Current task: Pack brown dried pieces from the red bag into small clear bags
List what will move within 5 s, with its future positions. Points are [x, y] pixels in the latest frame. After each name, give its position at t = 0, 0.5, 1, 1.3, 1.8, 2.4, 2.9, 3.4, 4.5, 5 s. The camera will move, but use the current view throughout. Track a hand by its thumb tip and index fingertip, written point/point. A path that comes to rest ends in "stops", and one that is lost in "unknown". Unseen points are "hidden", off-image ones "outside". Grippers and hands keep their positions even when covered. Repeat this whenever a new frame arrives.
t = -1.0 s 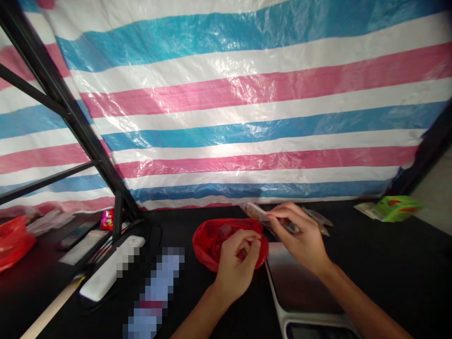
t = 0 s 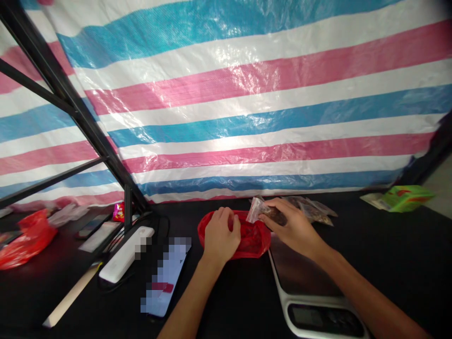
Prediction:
small clear plastic cup: hidden [235, 216] [269, 276] [271, 276] [265, 272] stops
small clear zip bag: [264, 212] [267, 204] [285, 194] [274, 198] [263, 225] [262, 223] [258, 222] [249, 216] [241, 212] [238, 211]
left hand: [236, 216]/[237, 223] [236, 219]/[237, 208] [268, 283]/[282, 275] [283, 283]/[289, 267] [255, 218]/[254, 229] [261, 226]/[258, 231] [259, 226]/[255, 227] [244, 218]/[245, 226] [242, 223]/[239, 205] [241, 214]/[239, 208]
right hand: [263, 216]/[261, 208] [267, 209]/[265, 203] [281, 196]/[284, 192] [274, 203]/[273, 198] [261, 224]/[256, 221] [262, 224]/[254, 220] [258, 228]/[259, 229] [262, 216]/[262, 220] [257, 227]/[250, 219] [262, 231]/[257, 232]

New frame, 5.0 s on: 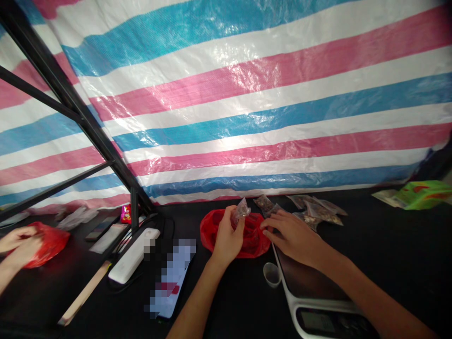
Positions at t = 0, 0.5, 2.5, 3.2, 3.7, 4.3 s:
red plastic bag of dried pieces: [237, 234] [236, 227] [246, 229] stops
small clear zip bag: [241, 212] [241, 213] [347, 249] stops
small clear zip bag: hidden hidden [317, 206] [287, 195] [255, 215] [253, 217]
left hand: [245, 215]/[243, 209] [248, 218]/[240, 209] [243, 221]/[251, 216] [252, 219]/[254, 216] [259, 220]/[260, 230] [246, 214]/[249, 224]
right hand: [267, 232]/[262, 233] [271, 213]/[260, 212] [322, 200]/[328, 211] [292, 191]/[290, 195] [262, 224]/[258, 227] [269, 213]/[262, 205]

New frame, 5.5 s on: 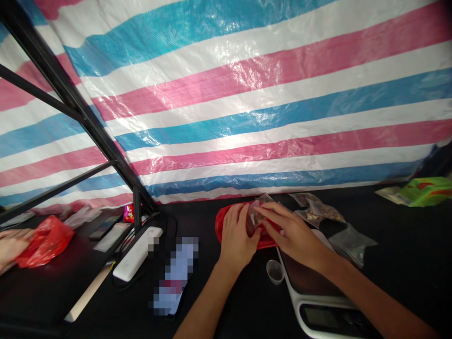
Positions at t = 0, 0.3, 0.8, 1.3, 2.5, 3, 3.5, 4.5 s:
small clear zip bag: [254, 216] [251, 215] [253, 215] [251, 215] hidden [357, 223] stops
small clear zip bag: [326, 213] [326, 213] [326, 213] [326, 213] hidden [285, 206] [263, 219] [255, 219]
left hand: [257, 227]/[252, 204] [255, 224]/[252, 209] [257, 224]/[252, 211] [258, 225]/[253, 211] [243, 213]/[250, 212] [253, 216]/[259, 217] [264, 222]/[263, 223] [252, 220]/[245, 226]

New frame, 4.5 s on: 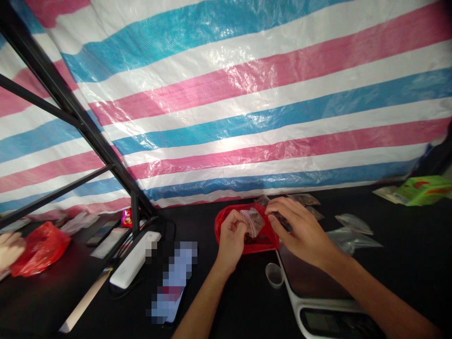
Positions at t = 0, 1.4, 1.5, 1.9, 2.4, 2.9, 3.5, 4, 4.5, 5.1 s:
small clear zip bag: [253, 221] [253, 221] [252, 221] [249, 217] [243, 217] [241, 216] [313, 179] [335, 202] [339, 204] [346, 209]
small clear zip bag: [314, 214] [314, 214] [314, 214] [314, 214] [314, 214] [314, 214] [314, 214] [314, 214] [314, 214] [292, 205]
left hand: [250, 222]/[244, 228] [257, 227]/[257, 218] [255, 225]/[257, 224] [253, 221]/[255, 217] [249, 221]/[245, 219] [251, 221]/[247, 213] [243, 220]/[244, 212] [243, 221]/[251, 221] [244, 223]/[254, 225] [253, 224]/[259, 224]
right hand: [271, 217]/[266, 215] [269, 224]/[256, 225] [270, 223]/[256, 223] [266, 229]/[250, 221] [266, 236]/[247, 220] [268, 232]/[248, 211] [335, 178]/[325, 168] [354, 193]/[353, 202] [318, 202]/[320, 204] [293, 202]/[291, 202]

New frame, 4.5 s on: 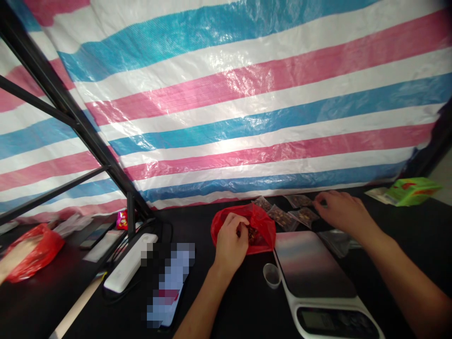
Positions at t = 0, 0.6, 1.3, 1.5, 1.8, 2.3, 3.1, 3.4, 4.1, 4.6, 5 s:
small clear zip bag: [333, 205] [342, 210] stops
small clear zip bag: [304, 217] [289, 205] [261, 212] [260, 211] [252, 212] [252, 216] [254, 218] [254, 223] [253, 214] [247, 216] [246, 214]
left hand: [242, 224]/[251, 226] [250, 225]/[257, 225] [262, 226]/[260, 229] [261, 224]/[258, 229] [257, 223]/[256, 226] [261, 224]/[260, 234] [256, 227]/[257, 238] [247, 224]/[247, 235] [238, 220]/[237, 209] [245, 226]/[245, 208] [247, 226]/[244, 205]
right hand: [313, 202]/[315, 205] [289, 203]/[288, 203] [264, 222]/[259, 219] [265, 222]/[255, 217] [263, 224]/[257, 223] [264, 226]/[263, 230] [261, 225]/[258, 229] [262, 226]/[260, 231] [262, 221]/[257, 204] [260, 228]/[249, 217] [263, 227]/[247, 213]

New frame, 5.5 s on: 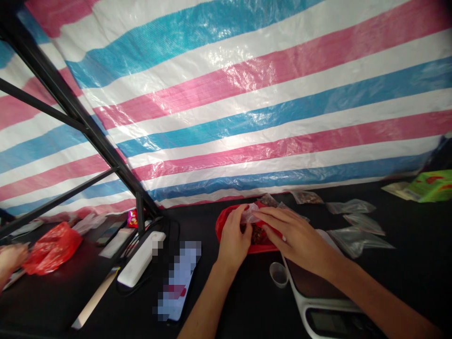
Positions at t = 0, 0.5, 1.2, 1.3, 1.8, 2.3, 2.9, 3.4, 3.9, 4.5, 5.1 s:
small clear zip bag: [251, 215] [275, 220] [398, 228] stops
small clear zip bag: hidden [292, 216] [292, 216] [292, 216] [293, 214] [271, 208] [266, 212] [266, 210] [261, 214] [259, 213] [255, 213]
left hand: [247, 223]/[248, 204] [257, 224]/[259, 215] [253, 221]/[259, 217] [251, 221]/[258, 217] [249, 222]/[258, 219] [266, 230]/[269, 219] [261, 226]/[265, 223] [268, 223]/[269, 226] [250, 211]/[252, 217] [243, 213]/[241, 208] [255, 223]/[254, 208]
right hand: [269, 227]/[252, 215] [296, 193]/[291, 195] [328, 205]/[326, 203] [319, 205]/[314, 200] [306, 213]/[293, 205] [279, 210]/[275, 212] [273, 220]/[266, 223] [271, 218]/[265, 204] [273, 218]/[264, 203] [271, 217]/[264, 202] [268, 221]/[261, 214]

